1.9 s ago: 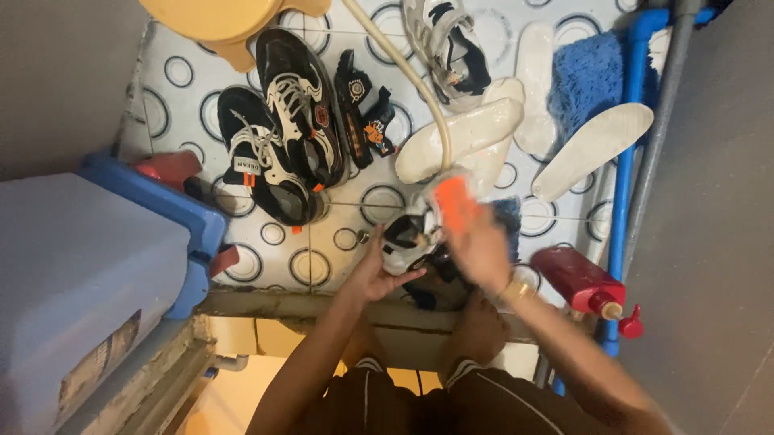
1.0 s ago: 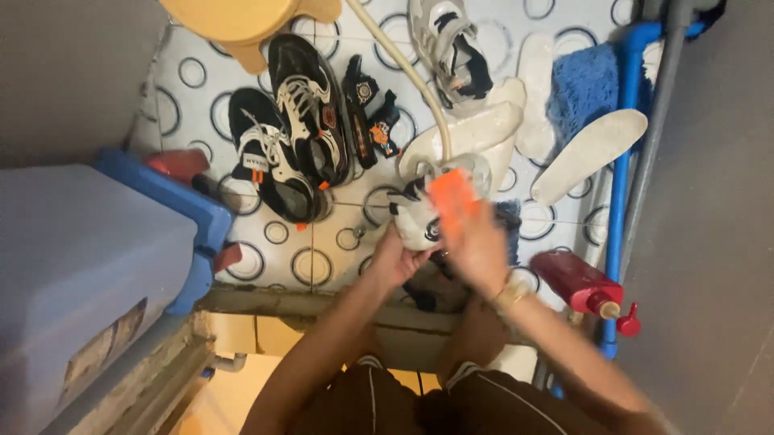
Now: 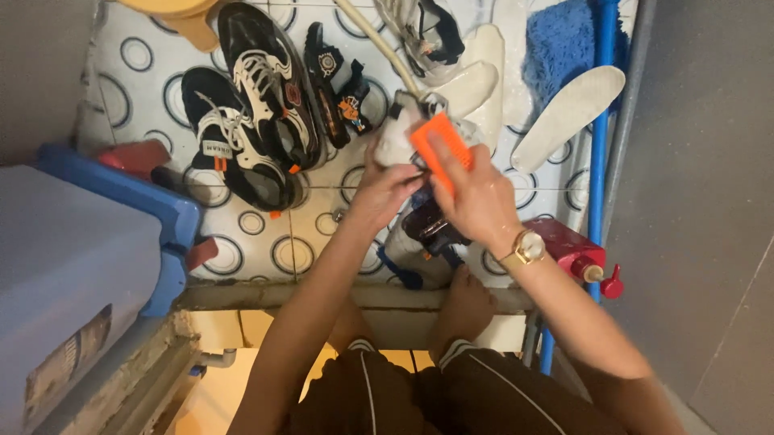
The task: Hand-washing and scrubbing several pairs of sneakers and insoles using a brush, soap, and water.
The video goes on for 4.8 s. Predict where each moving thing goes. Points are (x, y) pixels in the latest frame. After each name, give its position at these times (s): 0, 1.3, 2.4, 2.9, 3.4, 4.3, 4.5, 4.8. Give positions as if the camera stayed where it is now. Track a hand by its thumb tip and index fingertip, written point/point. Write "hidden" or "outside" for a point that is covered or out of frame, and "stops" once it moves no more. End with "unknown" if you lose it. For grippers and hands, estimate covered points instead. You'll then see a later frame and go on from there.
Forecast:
orange scrub brush: (440, 147) (467, 179) (444, 181) (460, 186) (427, 86) (423, 243) (421, 212) (478, 135)
white and grey sneaker: (411, 130) (436, 184) (414, 196) (419, 187) (382, 184) stops
white and grey sneaker: (423, 31) (423, 31) (423, 31) (423, 31) (423, 31) (438, 181) (437, 168) (431, 186)
left hand: (422, 168)/(386, 130) (442, 221)/(431, 161) (377, 195)/(404, 208) (381, 190)/(407, 203) (365, 183)/(354, 181) (406, 196)/(412, 217) (411, 209)/(408, 197) (418, 210)/(384, 197)
right hand: (434, 181)/(434, 139) (455, 208)/(451, 164) (435, 205)/(440, 167) (451, 204)/(463, 164) (423, 122)/(438, 73) (429, 279)/(428, 226) (418, 244)/(424, 198) (472, 157)/(477, 114)

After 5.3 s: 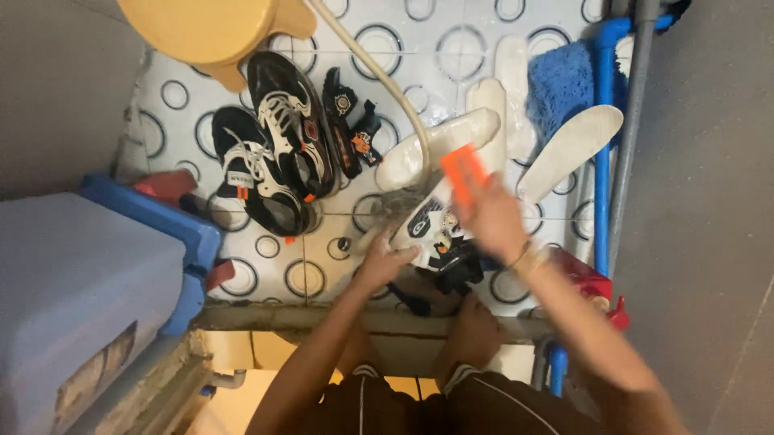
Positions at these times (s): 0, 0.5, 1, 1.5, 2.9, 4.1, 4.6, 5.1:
orange scrub brush: (463, 174) (446, 201) (449, 193) (441, 204) (432, 221) (448, 174) (482, 160) (459, 183)
white and grey sneaker: (431, 224) (424, 217) (416, 215) (417, 215) (412, 214) (407, 205) (413, 202) (418, 216)
left hand: (425, 250)/(408, 227) (415, 247)/(406, 233) (393, 228)/(398, 232) (391, 213)/(409, 225) (377, 211)/(396, 218) (380, 209)/(393, 209) (376, 213)/(390, 220) (386, 220)/(392, 218)
right hand: (447, 196)/(456, 158) (441, 225)/(452, 192) (437, 219)/(443, 175) (430, 226)/(438, 187) (423, 247)/(429, 205) (442, 197)/(446, 160) (477, 177)/(481, 143) (450, 206)/(452, 167)

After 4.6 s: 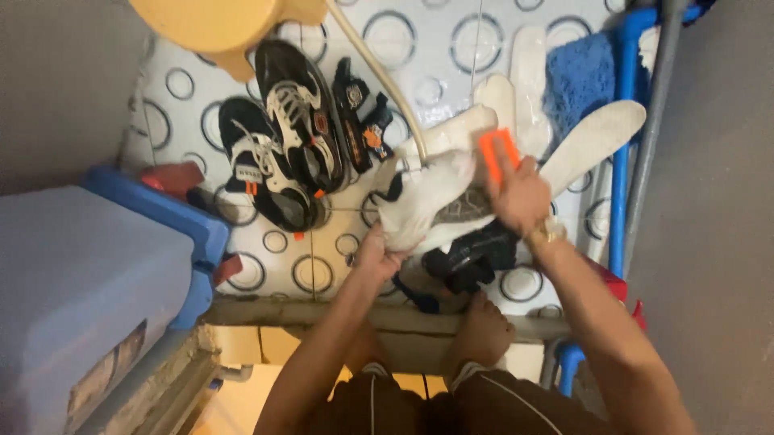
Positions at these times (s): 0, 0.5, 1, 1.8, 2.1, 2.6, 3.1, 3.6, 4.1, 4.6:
orange scrub brush: (498, 156) (474, 179) (467, 195) (444, 200) (413, 239) (455, 200) (491, 200) (463, 161) (455, 174) (460, 172)
white and grey sneaker: (423, 197) (428, 211) (426, 210) (429, 186) (440, 186) (409, 155) (431, 163) (427, 166) (426, 177) (423, 205)
left hand: (385, 207)/(398, 215) (396, 215)/(401, 213) (390, 217)/(397, 215) (397, 206)/(410, 205) (407, 204)/(417, 206) (430, 197)/(386, 178) (429, 187)/(413, 154) (445, 188)/(438, 169) (422, 198)/(421, 170) (391, 225)/(392, 195)
right hand: (493, 173)/(498, 138) (463, 203)/(467, 163) (457, 216)/(460, 180) (435, 232)/(439, 196) (416, 262)/(415, 222) (450, 229)/(452, 187) (470, 232)/(482, 185) (456, 191)/(465, 138) (448, 206)/(452, 158) (445, 204)/(448, 162)

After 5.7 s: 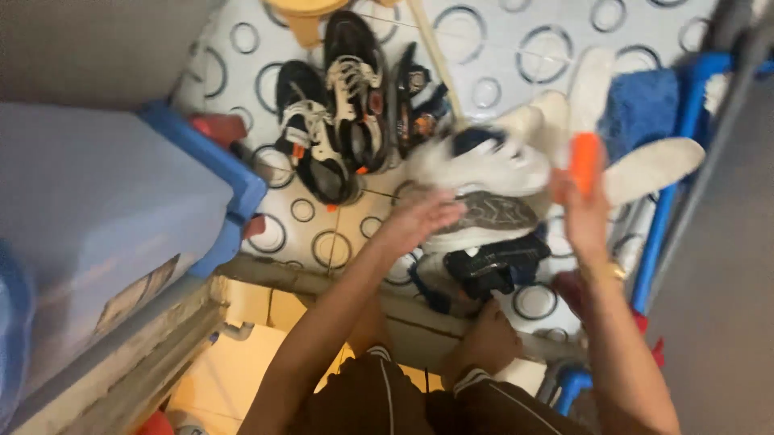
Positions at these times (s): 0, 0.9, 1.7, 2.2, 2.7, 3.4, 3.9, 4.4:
orange scrub brush: (584, 163) (611, 180) (527, 177) (573, 192) (576, 196) (445, 246) (463, 233) (433, 246)
white and grey sneaker: (481, 163) (507, 129) stops
black sneaker with white laces and orange tabs: (313, 134) (338, 123) (477, 210) (492, 223) (497, 226) (497, 211) (490, 204) (497, 208)
left hand: (435, 200)/(444, 191) (313, 223)/(281, 188) (446, 234)/(427, 206) (444, 248)/(441, 210) (448, 247)/(444, 213) (438, 240)/(424, 214) (439, 231)/(414, 214) (441, 229)/(425, 213)
right hand: (564, 180)/(593, 152) (601, 191)/(635, 152) (516, 205)/(532, 167) (550, 205)/(571, 177) (552, 210)/(571, 181) (445, 261)/(466, 235) (458, 252)/(466, 215) (436, 271)/(442, 244)

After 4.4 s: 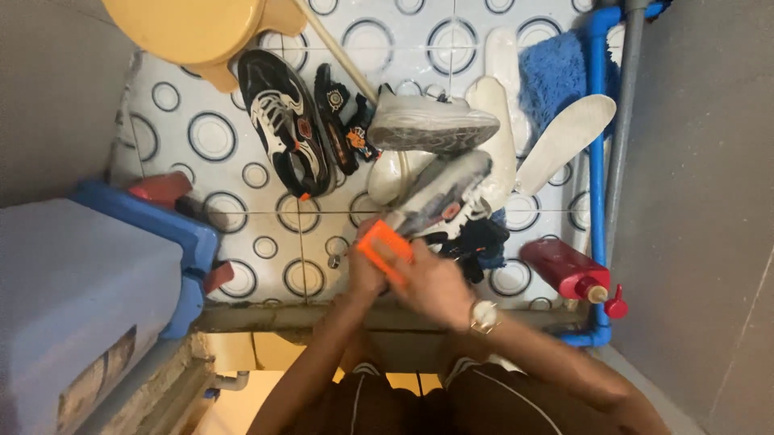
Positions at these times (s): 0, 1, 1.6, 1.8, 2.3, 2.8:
orange scrub brush: (385, 251) (423, 208) (440, 203) (499, 158) (483, 163) (473, 162)
black sneaker with white laces and orange tabs: (439, 199) (444, 200) (424, 206) (423, 204) (418, 201) (409, 200)
left hand: (391, 232)/(376, 220) (401, 243)/(380, 217) (393, 237)/(369, 219) (387, 222)/(365, 207) (355, 225)/(363, 222) (363, 233)/(377, 239)
right hand: (392, 274)/(393, 247) (435, 228)/(440, 187) (430, 224)/(441, 197) (494, 170)/(505, 139) (468, 193)/(478, 156) (460, 190)/(471, 152)

